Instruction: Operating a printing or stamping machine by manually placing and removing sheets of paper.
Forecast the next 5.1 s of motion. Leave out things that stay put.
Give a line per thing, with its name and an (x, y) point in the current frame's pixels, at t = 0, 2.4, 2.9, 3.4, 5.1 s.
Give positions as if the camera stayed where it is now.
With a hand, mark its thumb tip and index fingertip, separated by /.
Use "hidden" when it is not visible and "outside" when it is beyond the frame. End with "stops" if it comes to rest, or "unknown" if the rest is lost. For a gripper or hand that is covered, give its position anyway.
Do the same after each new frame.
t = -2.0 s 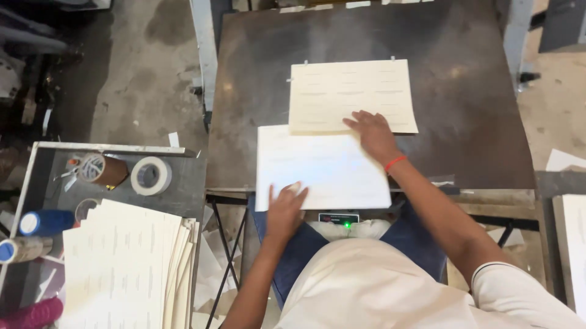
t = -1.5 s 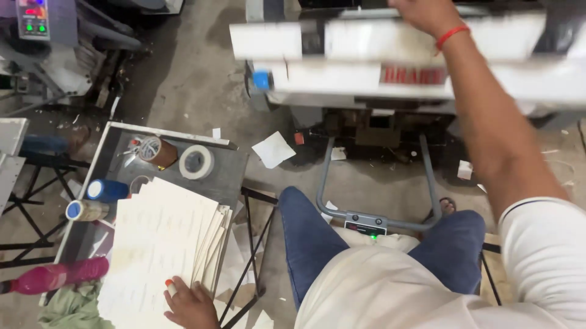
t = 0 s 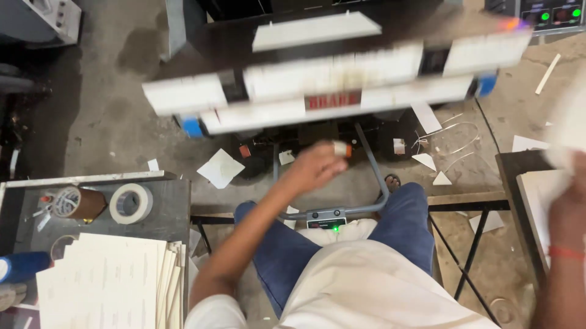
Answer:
cream printed paper sheet: hidden hidden (304, 68) (184, 215) (114, 287)
cream printed paper sheet: hidden (560, 213) (343, 99) (334, 69) (332, 45)
left hand: (340, 166)/(338, 163) (314, 208)/(318, 203) (328, 141)/(316, 122) (171, 277)/(167, 253) (330, 142)/(341, 142)

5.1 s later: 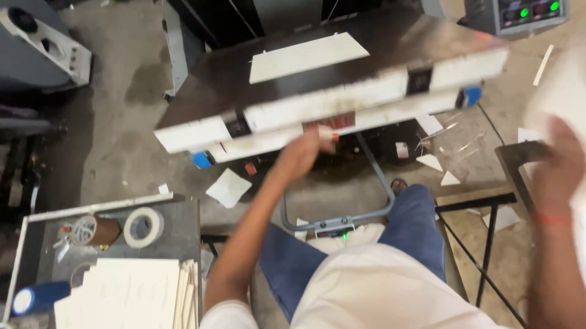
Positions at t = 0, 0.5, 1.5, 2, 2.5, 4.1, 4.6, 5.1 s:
cream printed paper sheet: (307, 58) (302, 181) (137, 278) (137, 278) (137, 278) hidden hidden hidden
cream printed paper sheet: (560, 96) (302, 112) hidden hidden (112, 278) stops
cream printed paper sheet: hidden hidden (534, 171) (572, 208) (553, 116) hidden hidden (305, 48)
cream printed paper sheet: hidden hidden hidden hidden hidden (535, 197) (563, 222) (569, 91)
left hand: (317, 148)/(328, 147) (285, 224)/(289, 202) (276, 287)/(272, 279) (265, 211)/(259, 205) (337, 177)/(344, 169) (288, 227)/(286, 221) (303, 218)/(304, 215) (318, 155)/(330, 152)
right hand: (515, 143)/(513, 115) (331, 138)/(312, 131) (431, 140)/(424, 139) (547, 245)/(576, 254) (556, 176)/(555, 153) (405, 194)/(403, 192) (512, 241)/(576, 230) (510, 152)/(514, 139)

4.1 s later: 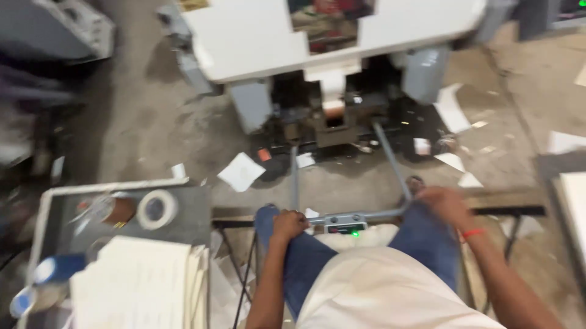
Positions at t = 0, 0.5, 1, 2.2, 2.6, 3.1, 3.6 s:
cream printed paper sheet: hidden hidden (347, 35) (138, 324) (147, 292) stops
cream printed paper sheet: (575, 210) outside outside hidden hidden hidden (350, 60)
cream printed paper sheet: hidden hidden hidden hidden (581, 216) outside outside
left hand: (306, 219)/(304, 212) (320, 211)/(321, 208) (348, 149)/(361, 147) (192, 314)/(182, 314) (325, 218)/(320, 211) (338, 221)/(336, 216) (363, 161)/(366, 160)
right hand: (431, 195)/(427, 193) (541, 253)/outside (558, 161)/(566, 148) (341, 72)/(337, 75) (495, 186)/(493, 183) (569, 256)/outside outside

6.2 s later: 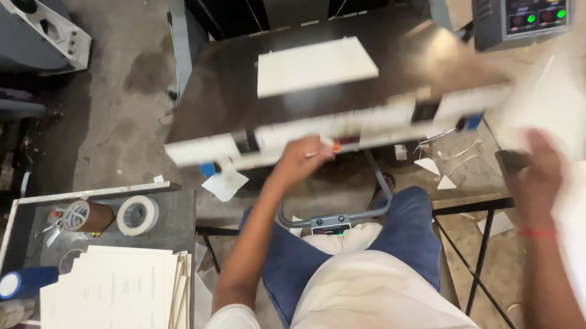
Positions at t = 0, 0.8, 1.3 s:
cream printed paper sheet: (314, 67) (142, 249) hidden
cream printed paper sheet: (545, 114) (314, 66) hidden
left hand: (327, 154)/(327, 152) (140, 316)/(136, 297) (212, 269)/(208, 261)
right hand: (504, 162)/(505, 136) (317, 91)/(315, 78) (305, 211)/(309, 208)

